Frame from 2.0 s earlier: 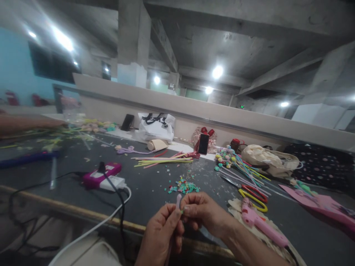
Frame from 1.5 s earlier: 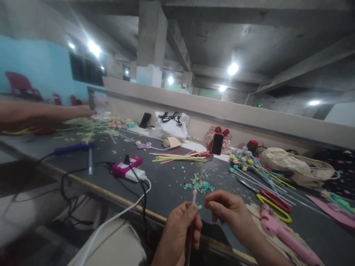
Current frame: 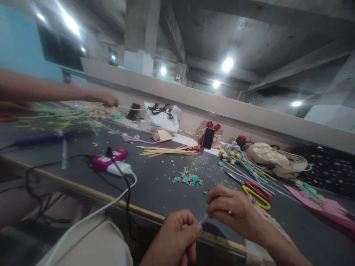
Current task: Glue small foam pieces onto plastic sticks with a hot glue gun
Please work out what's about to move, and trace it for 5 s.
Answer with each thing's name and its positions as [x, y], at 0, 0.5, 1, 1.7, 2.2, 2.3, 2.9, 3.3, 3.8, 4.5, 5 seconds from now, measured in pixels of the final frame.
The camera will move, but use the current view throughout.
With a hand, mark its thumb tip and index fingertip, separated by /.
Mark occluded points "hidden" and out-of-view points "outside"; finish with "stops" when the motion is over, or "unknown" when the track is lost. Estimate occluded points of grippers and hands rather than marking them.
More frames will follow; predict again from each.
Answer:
pale pink plastic stick: [202, 222] [201, 225] [201, 224] [197, 220] [199, 223] [199, 223] [198, 222] [191, 214] [177, 207] [173, 217] [184, 209]
small light green foam piece: [205, 213] [206, 217] [205, 219] [203, 212] [203, 215] [204, 215] [204, 215] [196, 202] [180, 188] [181, 194] [186, 201]
left hand: [203, 225]/[199, 234] [204, 226]/[200, 234] [203, 225]/[199, 235] [199, 218]/[196, 233] [196, 221]/[191, 241] [197, 221]/[192, 239] [197, 220]/[195, 237] [194, 211]/[192, 223] [180, 200]/[183, 198] [183, 202]/[180, 205] [188, 207]/[185, 212]
right hand: [212, 215]/[209, 220] [211, 216]/[209, 222] [210, 219]/[207, 224] [210, 222]/[202, 201] [201, 228]/[200, 219] [201, 227]/[201, 220] [202, 225]/[204, 220] [209, 211]/[204, 196] [179, 213]/[177, 215] [188, 209]/[187, 204] [193, 215]/[189, 203]

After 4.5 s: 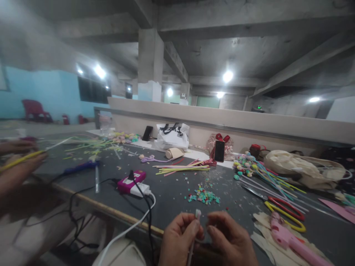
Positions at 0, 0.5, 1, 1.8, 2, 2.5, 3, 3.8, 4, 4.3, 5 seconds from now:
pale pink plastic stick: [194, 238] [203, 229] [207, 232] [212, 240] [215, 244] [218, 249] [200, 227] [190, 216] [189, 217] [189, 218] [192, 215]
small light green foam piece: [198, 213] [204, 220] [209, 224] [215, 233] [217, 237] [221, 244] [202, 221] [191, 210] [190, 210] [191, 210] [194, 208]
left hand: [201, 222]/[199, 225] [207, 227]/[205, 233] [209, 229]/[207, 236] [216, 238]/[210, 247] [218, 241]/[210, 250] [223, 247]/[214, 256] [203, 225]/[199, 233] [193, 216]/[190, 222] [194, 218]/[189, 221] [193, 218]/[190, 222] [196, 216]/[194, 222]
right hand: [208, 229]/[206, 224] [213, 235]/[207, 222] [215, 235]/[209, 218] [212, 245]/[209, 233] [213, 253]/[211, 242] [218, 258]/[218, 251] [197, 252]/[194, 248] [221, 206]/[218, 209] [225, 196]/[222, 200] [218, 206]/[209, 203] [207, 203]/[200, 201]

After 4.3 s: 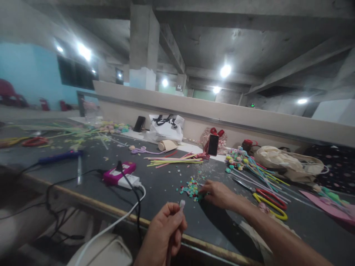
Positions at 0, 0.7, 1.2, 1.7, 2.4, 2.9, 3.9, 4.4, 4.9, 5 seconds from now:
pale pink plastic stick: [180, 210] [184, 207] [188, 207] [189, 232] [187, 227] [182, 228] [178, 226] stops
small light green foam piece: [183, 202] [186, 200] [190, 199] [197, 201] [194, 191] hidden hidden hidden hidden hidden
left hand: [185, 210]/[181, 214] [187, 208]/[185, 214] [192, 206]/[190, 212] [198, 206]/[198, 218] [199, 198]/[198, 203] [197, 196]/[196, 207] [192, 191]/[191, 197] [194, 193]/[192, 195] [189, 190]/[189, 199] [190, 191]/[189, 199]
right hand: [209, 198]/[201, 195] [199, 195]/[192, 193] [211, 195]/[206, 194] [210, 196]/[210, 200] [211, 197]/[210, 203] [226, 199]/[223, 202] [202, 187]/[200, 184] [195, 197]/[194, 199] [201, 190]/[197, 187] [197, 195]/[193, 188]

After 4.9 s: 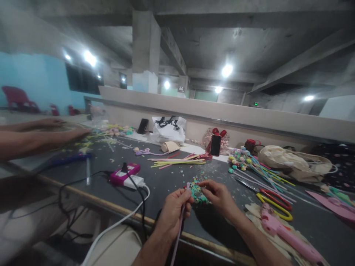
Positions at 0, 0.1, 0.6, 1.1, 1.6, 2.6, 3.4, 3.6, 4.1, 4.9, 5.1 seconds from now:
pale pink plastic stick: [180, 225] [181, 224] [185, 221] [185, 222] [186, 232] [181, 224] [184, 215] [183, 213] [185, 219] [185, 227] [185, 229]
left hand: [192, 190]/[191, 199] [192, 191]/[192, 199] [195, 192]/[195, 199] [199, 194]/[198, 202] [203, 197]/[199, 202] [190, 191]/[190, 196] [195, 180]/[194, 187] [194, 176]/[192, 186] [195, 183]/[194, 196] [199, 189]/[199, 202] [199, 190]/[197, 205]
right hand: [203, 190]/[200, 187] [199, 195]/[196, 188] [197, 194]/[196, 195] [200, 196]/[202, 199] [203, 197]/[202, 199] [201, 191]/[198, 187] [219, 172]/[214, 173] [220, 172]/[218, 170] [200, 208]/[197, 210] [201, 191]/[202, 194] [203, 192]/[204, 197]

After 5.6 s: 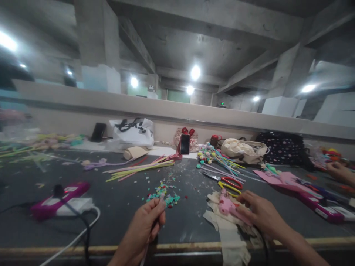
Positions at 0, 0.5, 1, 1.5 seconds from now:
pale pink plastic stick: [151, 235] [189, 207] [207, 219] [209, 225]
pink hot glue gun: [235, 210] [240, 191] [239, 196] [245, 195]
beige ragged cloth mat: [229, 225] [233, 208] [233, 213] [239, 218]
left hand: [166, 200]/[165, 217] [197, 204]/[194, 220] [212, 185]/[212, 192] [217, 193]/[216, 197]
right hand: [238, 207]/[240, 207] [244, 194]/[237, 188] [242, 198]/[235, 194] [249, 197]/[241, 194]

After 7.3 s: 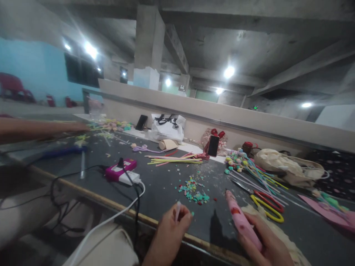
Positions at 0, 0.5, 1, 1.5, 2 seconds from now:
pale pink plastic stick: [177, 213] [176, 216] [176, 216] [181, 223] [188, 223]
pink hot glue gun: [241, 222] [225, 223] [228, 213] [228, 209] [228, 209]
small teal foam piece: [192, 214] [194, 218] [196, 220] [202, 233] hidden
left hand: [192, 214]/[189, 221] [194, 216]/[189, 223] [197, 217]/[191, 225] [202, 230]/[195, 237] [207, 232]/[204, 238]
right hand: [244, 238]/[240, 219] [231, 235]/[226, 217] [234, 224]/[232, 211] [208, 235]/[200, 232] [212, 240]/[214, 245]

